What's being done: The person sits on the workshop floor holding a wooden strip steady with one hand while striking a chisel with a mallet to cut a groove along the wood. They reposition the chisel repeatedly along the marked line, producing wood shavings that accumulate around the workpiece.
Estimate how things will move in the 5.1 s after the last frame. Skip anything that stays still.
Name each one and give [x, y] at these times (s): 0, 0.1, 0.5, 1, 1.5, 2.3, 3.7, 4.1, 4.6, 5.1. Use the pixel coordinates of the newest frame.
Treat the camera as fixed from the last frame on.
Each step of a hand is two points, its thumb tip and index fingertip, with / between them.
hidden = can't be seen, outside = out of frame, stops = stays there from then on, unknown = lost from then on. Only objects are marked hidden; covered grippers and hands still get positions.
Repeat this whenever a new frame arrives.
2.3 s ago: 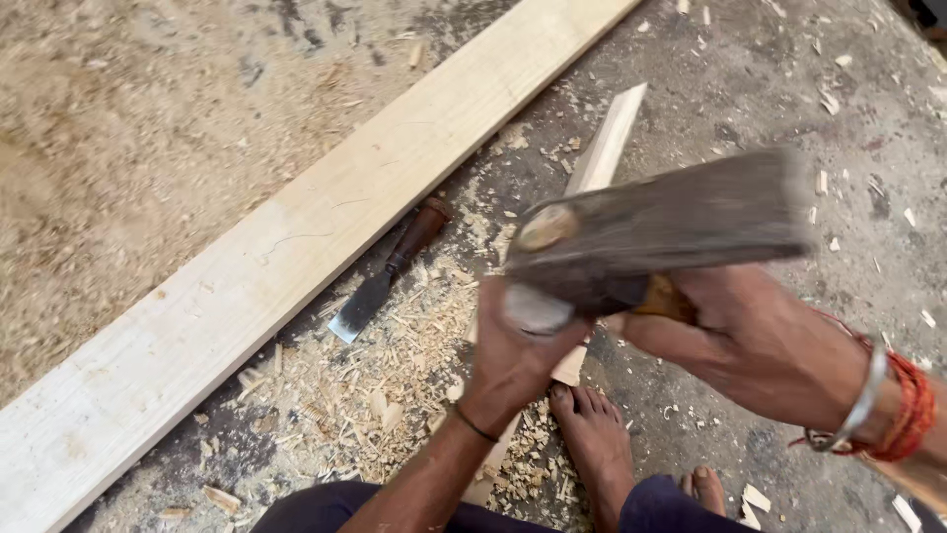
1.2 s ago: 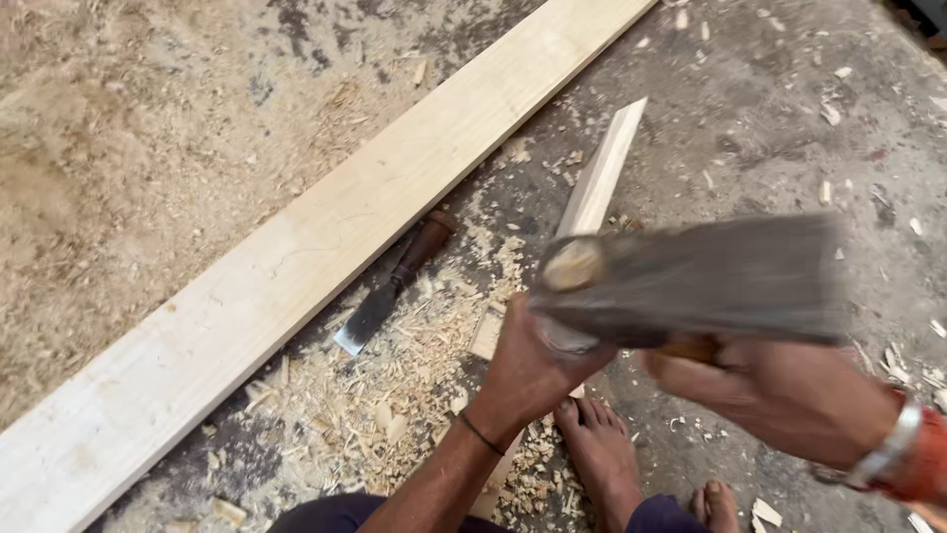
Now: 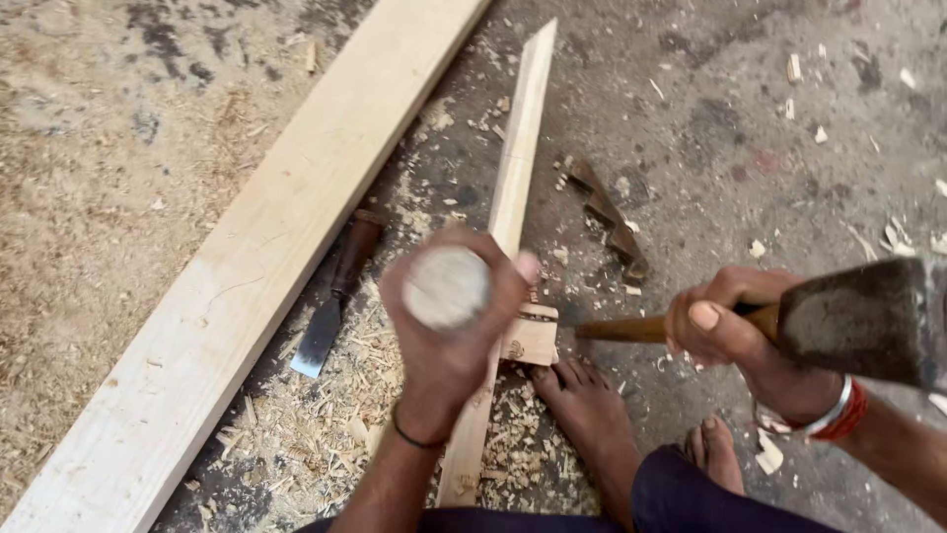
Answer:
steel adze hammer with wooden handle: [806, 323] [812, 321] [797, 324] [674, 269] [638, 258] [793, 302] [653, 232] [795, 276] [778, 268] [788, 265]
narrow chisel with worn pale handle top: [447, 289] [429, 269] [505, 299] [529, 299] [529, 302] [505, 182] [529, 247] [513, 174] [534, 213] [503, 157]
left hand: [524, 268]/[512, 285] [506, 250]/[494, 267] [566, 287]/[550, 295] [591, 304]/[592, 276] [577, 308]/[571, 275] [545, 169]/[534, 174] [576, 223]/[567, 215] [548, 193]/[541, 203] [565, 178]/[556, 179] [534, 173]/[526, 195]
right hand: [703, 317]/[716, 350] [712, 303]/[726, 343] [549, 395]/[542, 377] [563, 390]/[554, 369] [609, 318]/[603, 276] [693, 289]/[708, 319] [629, 263]/[647, 276] [711, 249]/[730, 284] [707, 256]/[718, 288] [702, 245]/[721, 277]

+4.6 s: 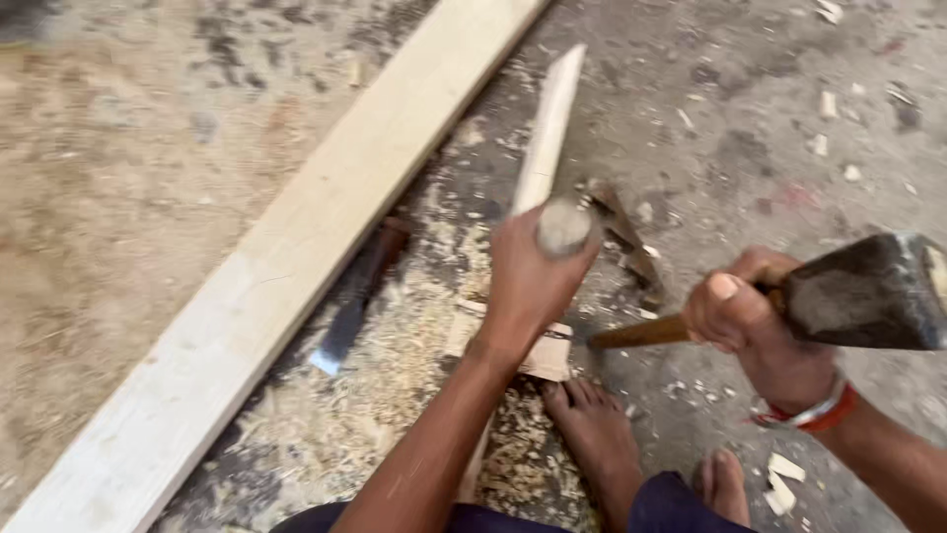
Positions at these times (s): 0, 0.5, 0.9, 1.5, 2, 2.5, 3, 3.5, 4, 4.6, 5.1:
steel adze hammer with wooden handle: [803, 303] [814, 301] [799, 298] [790, 301] [778, 300] [792, 323] [797, 337] [799, 337] [805, 315] [786, 332] [740, 330]
narrow chisel with worn pale handle top: [561, 231] [534, 175] [537, 169] [552, 202] [543, 172] [554, 179] [540, 242] [502, 210] [544, 181] [462, 323] [471, 351]
left hand: [594, 199]/[585, 200] [563, 192]/[554, 212] [565, 181]/[550, 197] [582, 204]/[573, 201] [576, 172]/[563, 180] [588, 183]/[579, 185] [599, 189]/[583, 214] [558, 198]/[548, 221] [579, 179]/[565, 194] [526, 314]/[478, 280] [509, 342]/[478, 335]
right hand: [731, 286]/[741, 319] [727, 275]/[745, 307] [724, 285]/[737, 317] [715, 291]/[718, 321] [699, 294]/[709, 326] [706, 304]/[722, 342] [703, 309]/[720, 345] [719, 310]/[733, 343] [735, 290]/[751, 325] [691, 323]/[702, 350] [532, 384]/[537, 371]

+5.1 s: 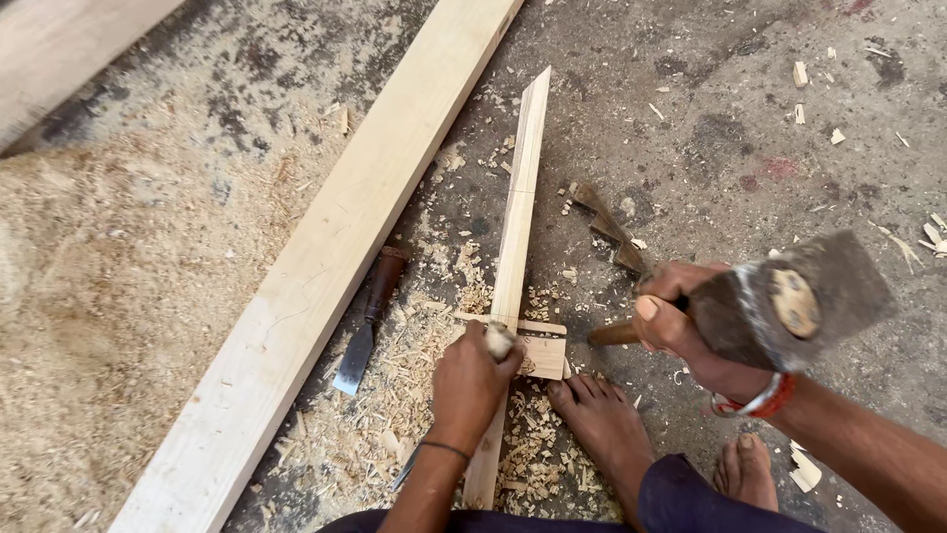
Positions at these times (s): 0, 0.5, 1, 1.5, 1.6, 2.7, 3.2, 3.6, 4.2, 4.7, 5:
steel adze hammer with wooden handle: [744, 311] [747, 330] [777, 314] [782, 297] [794, 346] [779, 271] [806, 304] [787, 321] [754, 254] [696, 272] [746, 291]
narrow chisel with worn pale handle top: [482, 363] [445, 261] [493, 253] [574, 272] [583, 270] [557, 252] [577, 292] [580, 295] [593, 275] [568, 288] [556, 297]
left hand: [517, 350]/[488, 347] [367, 221]/[428, 206] [543, 253]/[530, 242] [614, 297]/[595, 262] [620, 301]/[603, 259] [594, 247]/[580, 225] [615, 302]/[596, 290] [622, 319]/[605, 292] [628, 299]/[607, 257] [610, 289]/[595, 256] [591, 308]/[573, 227]
right hand: [544, 388]/[552, 375] [783, 303]/[805, 352] [772, 289]/[770, 315] [720, 307]/[737, 333] [730, 306]/[729, 320] [705, 320]/[732, 341] [724, 310]/[736, 338] [677, 318]/[682, 336] [741, 282]/[697, 254] [649, 335]/[658, 323] [692, 350]/[686, 341]

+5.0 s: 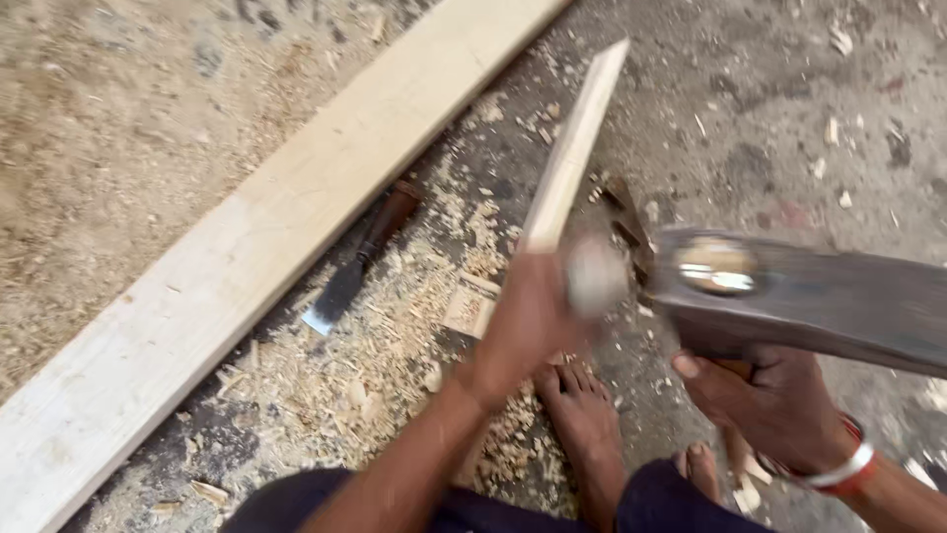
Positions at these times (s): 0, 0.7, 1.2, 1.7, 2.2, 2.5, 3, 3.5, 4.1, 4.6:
steel adze hammer with wooden handle: [755, 318] [818, 379] [846, 350] [777, 246] [846, 230] [855, 212] [728, 267] [835, 370] [831, 378] [821, 380]
narrow chisel with worn pale handle top: [592, 278] [589, 233] [630, 252] [625, 251] [642, 238] [636, 244] [613, 294] [596, 221] [546, 260] [611, 272]
left hand: [628, 298]/[632, 209] [640, 249]/[624, 235] [659, 291]/[652, 231] [656, 292]/[655, 229] [662, 277]/[652, 217] [662, 277]/[647, 224] [634, 316]/[633, 272] [643, 236]/[630, 225] [613, 278]/[580, 272] [656, 293]/[632, 275]
right hand: [687, 364]/[680, 354] [739, 345]/[735, 378] [560, 392]/[553, 370] [575, 389]/[567, 365] [558, 369]/[565, 354] [577, 371]/[575, 353] [692, 314]/[717, 326] [725, 339]/[731, 375] [734, 357]/[725, 386] [693, 350]/[713, 387]

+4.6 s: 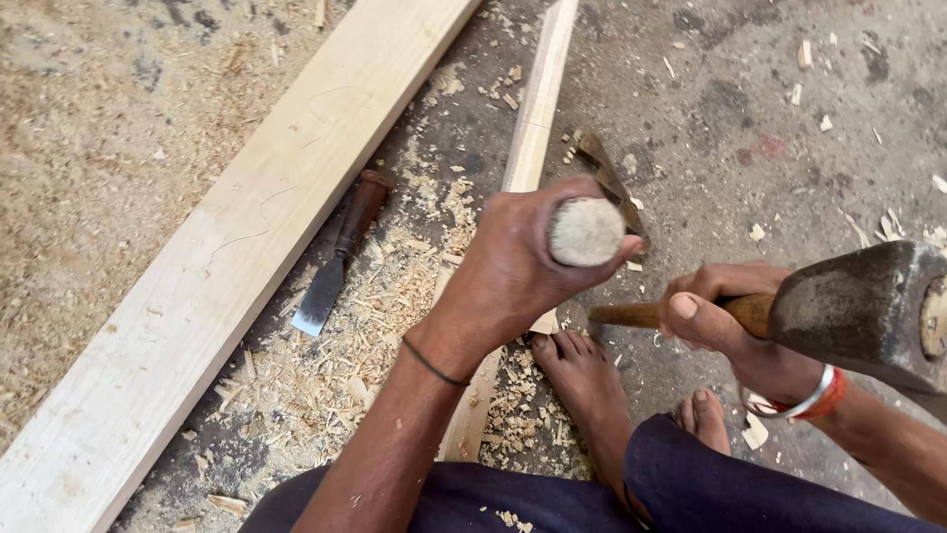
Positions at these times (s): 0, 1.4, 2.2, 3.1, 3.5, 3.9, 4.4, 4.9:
steel adze hammer with wooden handle: [806, 314] [854, 321] [813, 298] [812, 304] [823, 298] [794, 296] [799, 171] [716, 216]
narrow chisel with worn pale handle top: [584, 234] [583, 224] [575, 164] [570, 210] [592, 221] [609, 229] [602, 220] [582, 230]
left hand: [631, 249]/[606, 235] [621, 248]/[600, 228] [627, 172]/[594, 141] [625, 236]/[608, 204] [639, 257]/[618, 200] [638, 267]/[626, 184] [633, 258]/[629, 185] [637, 259]/[629, 192]
right hand: [676, 301]/[701, 335] [553, 341]/[556, 320] [728, 289]/[727, 312] [742, 292]/[743, 328] [558, 316]/[569, 317] [567, 343]/[568, 320] [581, 345]/[575, 324] [708, 259]/[677, 237]

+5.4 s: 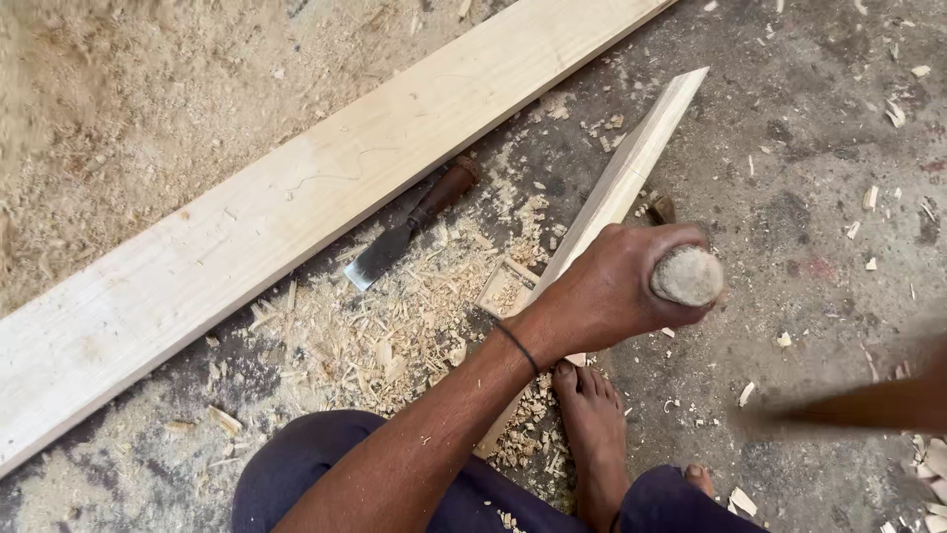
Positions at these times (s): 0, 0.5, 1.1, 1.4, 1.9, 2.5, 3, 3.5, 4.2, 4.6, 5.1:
steel adze hammer with wooden handle: [873, 407] [895, 361] [871, 381] [849, 410] [865, 419] [856, 418] [853, 411] [754, 362] [853, 327] [744, 319] [795, 342]
narrow chisel with worn pale handle top: [685, 277] [673, 281] [666, 263] [645, 270] [612, 247] [614, 249] [661, 287] [658, 292] [653, 298] [628, 294] [635, 295]
left hand: [702, 320]/[701, 261] [690, 322]/[689, 263] [706, 285]/[691, 251] [691, 293]/[669, 284] [683, 268]/[648, 271] [683, 268]/[647, 275] [710, 321]/[693, 296] [698, 323]/[700, 283] [686, 331]/[673, 305] [677, 336]/[685, 286] [664, 333]/[656, 300]
right hand: [571, 382]/[574, 371] [561, 384]/[566, 374] [757, 374]/[754, 385] [758, 370]/[752, 406] [770, 377]/[759, 409] [758, 378]/[747, 406] [742, 366]/[738, 388] [714, 394]/[698, 360] [756, 357]/[739, 325] [712, 355]/[692, 336] [583, 371]/[582, 346]

